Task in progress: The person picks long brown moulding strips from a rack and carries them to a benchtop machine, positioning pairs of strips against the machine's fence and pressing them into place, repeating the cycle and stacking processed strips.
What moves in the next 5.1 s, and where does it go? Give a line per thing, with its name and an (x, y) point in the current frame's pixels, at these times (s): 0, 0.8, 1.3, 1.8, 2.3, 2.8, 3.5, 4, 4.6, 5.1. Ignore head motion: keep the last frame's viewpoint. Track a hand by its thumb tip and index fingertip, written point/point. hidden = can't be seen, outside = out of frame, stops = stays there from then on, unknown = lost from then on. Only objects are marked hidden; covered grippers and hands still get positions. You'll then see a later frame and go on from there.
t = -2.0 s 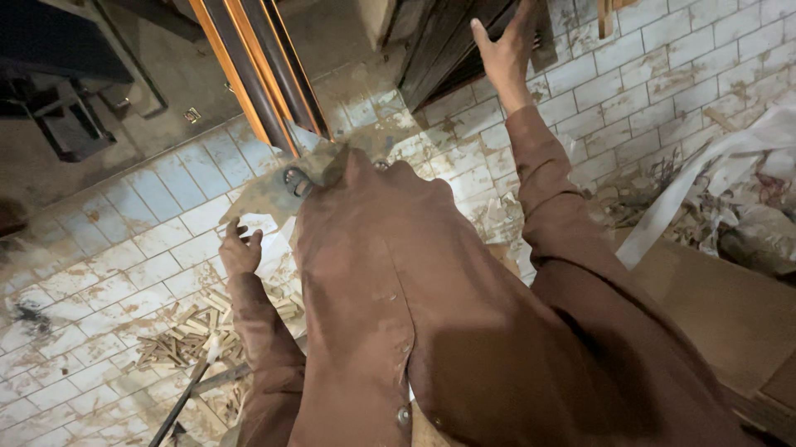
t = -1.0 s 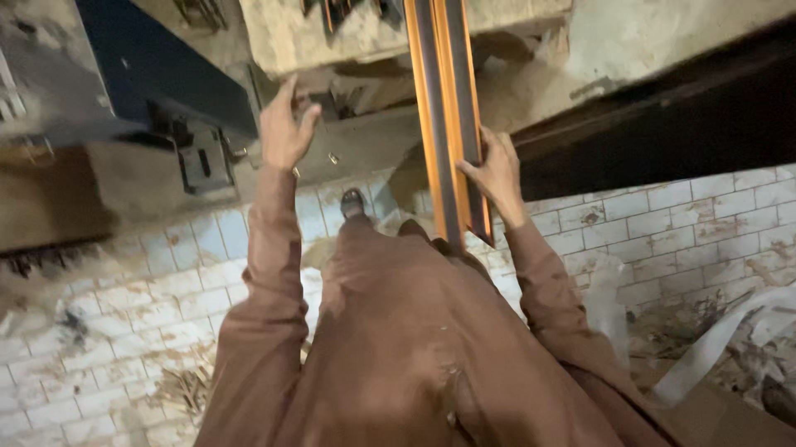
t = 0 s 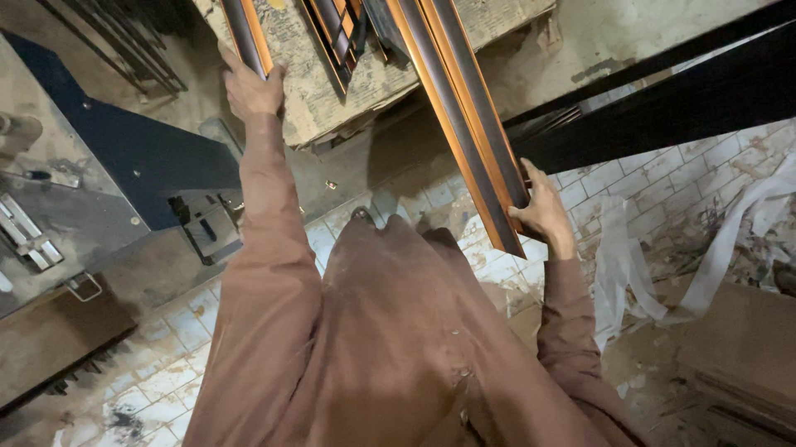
short brown and orange moulding strip: (247, 37) (201, 47) (219, 49) (220, 43) (213, 43) (211, 59) (200, 111) (66, 234) (96, 320) (41, 341)
long brown and orange moulding strip: (468, 87) (469, 94) (475, 94) (501, 96) (517, 107) (520, 96) (546, 99) (529, 183) (341, 225) (222, 269)
left hand: (279, 62)/(214, 37) (232, 119)/(195, 77) (251, 110)/(198, 64) (257, 101)/(199, 61) (250, 99)/(194, 60) (248, 98)/(215, 72) (269, 174)/(223, 160) (258, 299)/(206, 286) (141, 409)/(91, 409) (62, 418)/outside
right hand: (510, 210)/(524, 163) (480, 181)/(510, 144) (491, 171)/(505, 133) (531, 195)/(545, 157) (564, 209)/(572, 184) (531, 184)/(547, 152) (548, 229)/(565, 208) (483, 231)/(525, 201) (368, 229)/(396, 213) (265, 252)/(245, 219)

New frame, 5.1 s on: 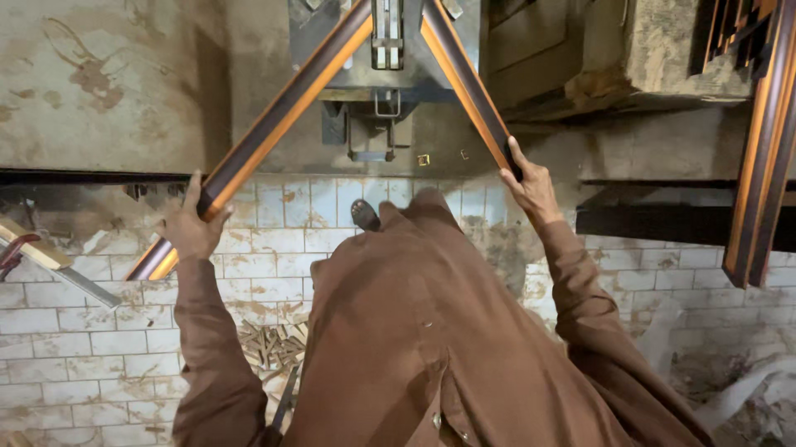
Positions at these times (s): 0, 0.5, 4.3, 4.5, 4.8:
short brown and orange moulding strip: (261, 137) (248, 108) hidden hidden (291, 120)
long brown and orange moulding strip: (512, 161) (560, 186) hidden (508, 129) (491, 98)
left hand: (235, 212)/(198, 174) (239, 149)/(198, 113) unknown
right hand: (500, 172)/(514, 135) (496, 128)/(505, 90) unknown

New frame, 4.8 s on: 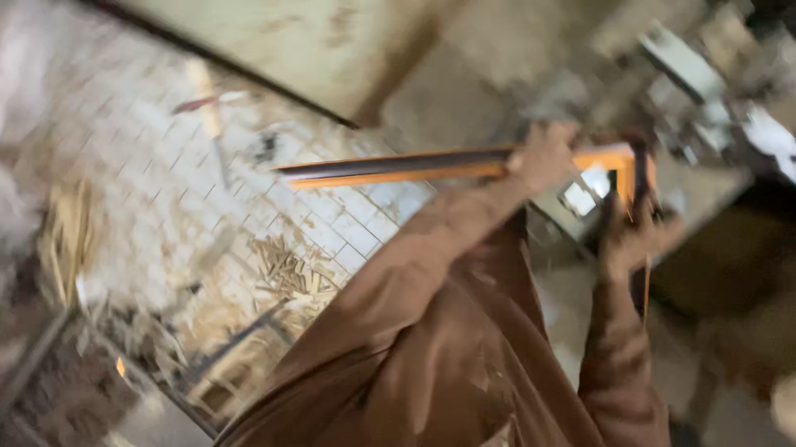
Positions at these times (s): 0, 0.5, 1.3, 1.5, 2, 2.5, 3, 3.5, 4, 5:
short brown and orange moulding strip: (460, 164) (467, 156) (442, 166) (442, 165) (446, 159) (450, 153) (464, 149) (460, 151) (460, 145) (491, 273)
long brown and orange moulding strip: (642, 292) (652, 272) (627, 380) (628, 370) (646, 367) (642, 375) (638, 383) (639, 374) (638, 379) outside
left hand: (585, 154)/(582, 129) (593, 165)/(604, 127) (571, 173)/(581, 137) (570, 171)/(582, 136) unknown
right hand: (620, 202)/(647, 190) (625, 194)/(660, 184) (604, 212)/(652, 202) (603, 211)/(652, 202) (628, 188)/(654, 191) unknown

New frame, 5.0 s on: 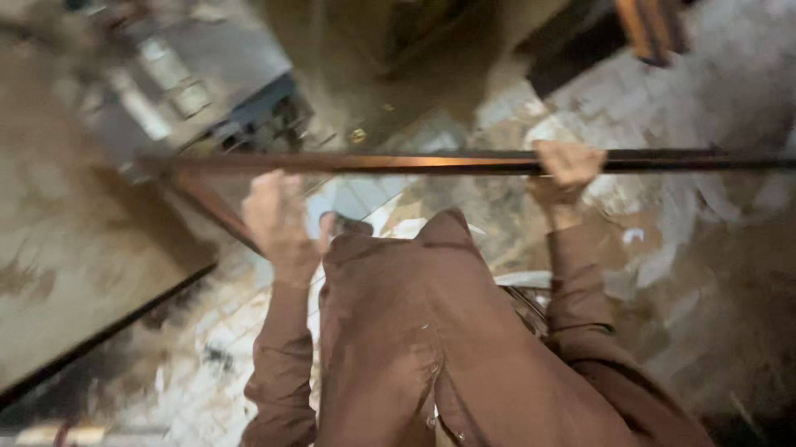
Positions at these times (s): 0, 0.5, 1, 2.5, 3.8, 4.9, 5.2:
short brown and orange moulding strip: (221, 214) (511, 192) hidden hidden hidden hidden hidden
long brown and orange moulding strip: (485, 161) (733, 207) (692, 107) hidden hidden hidden hidden
long brown and orange moulding strip: (669, 25) (669, 25) (669, 25) (669, 25) outside outside outside
left hand: (329, 222)/(296, 186) (507, 207)/(522, 193) (516, 157)/(526, 130) (527, 171)/(505, 156) unknown
right hand: (536, 155)/(537, 149) outside outside unknown

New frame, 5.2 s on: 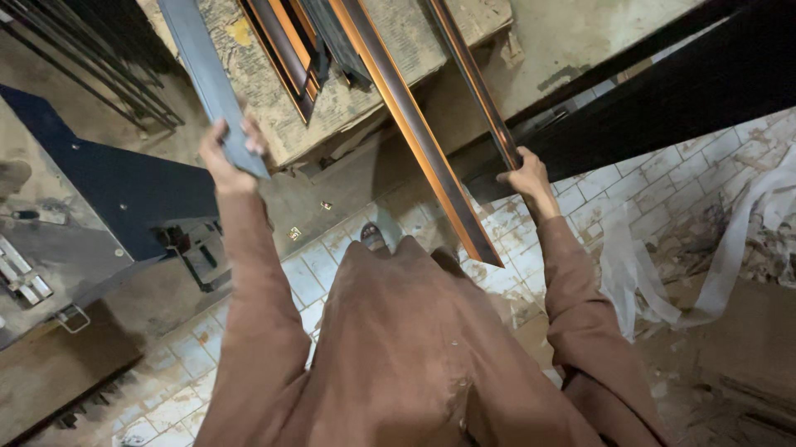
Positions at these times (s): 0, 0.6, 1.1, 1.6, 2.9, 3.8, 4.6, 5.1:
long brown and orange moulding strip: (479, 87) (509, 120) (501, 159) (417, 172) (317, 226) hidden hidden hidden
short brown and orange moulding strip: (209, 77) (171, 127) (168, 246) (125, 369) (17, 366) hidden hidden hidden
left hand: (219, 111)/(240, 89) (289, 221)/(263, 207) (313, 304)/(267, 294) (219, 415)/(157, 442) (42, 343)/outside unknown
right hand: (498, 176)/(510, 152) (510, 251)/(526, 236) (487, 275)/(499, 260) (413, 285)/(441, 252) (234, 230)/(208, 197) unknown

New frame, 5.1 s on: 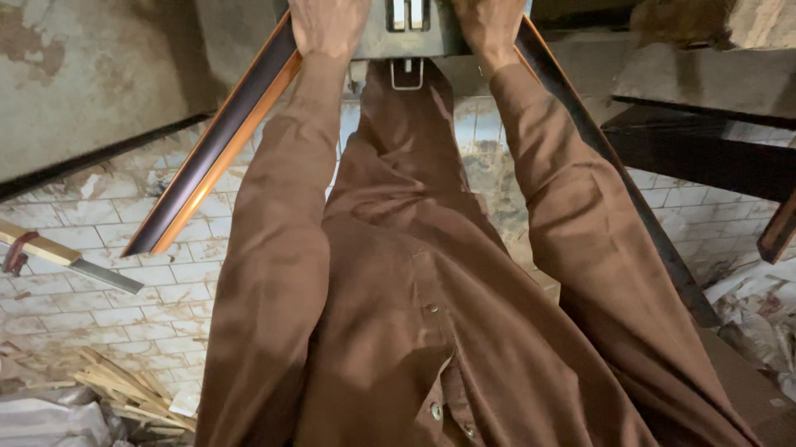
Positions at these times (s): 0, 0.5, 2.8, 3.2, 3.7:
long brown and orange moulding strip: hidden (575, 112) hidden hidden (600, 118)
short brown and orange moulding strip: hidden (258, 99) (252, 71) (251, 67) (256, 62)

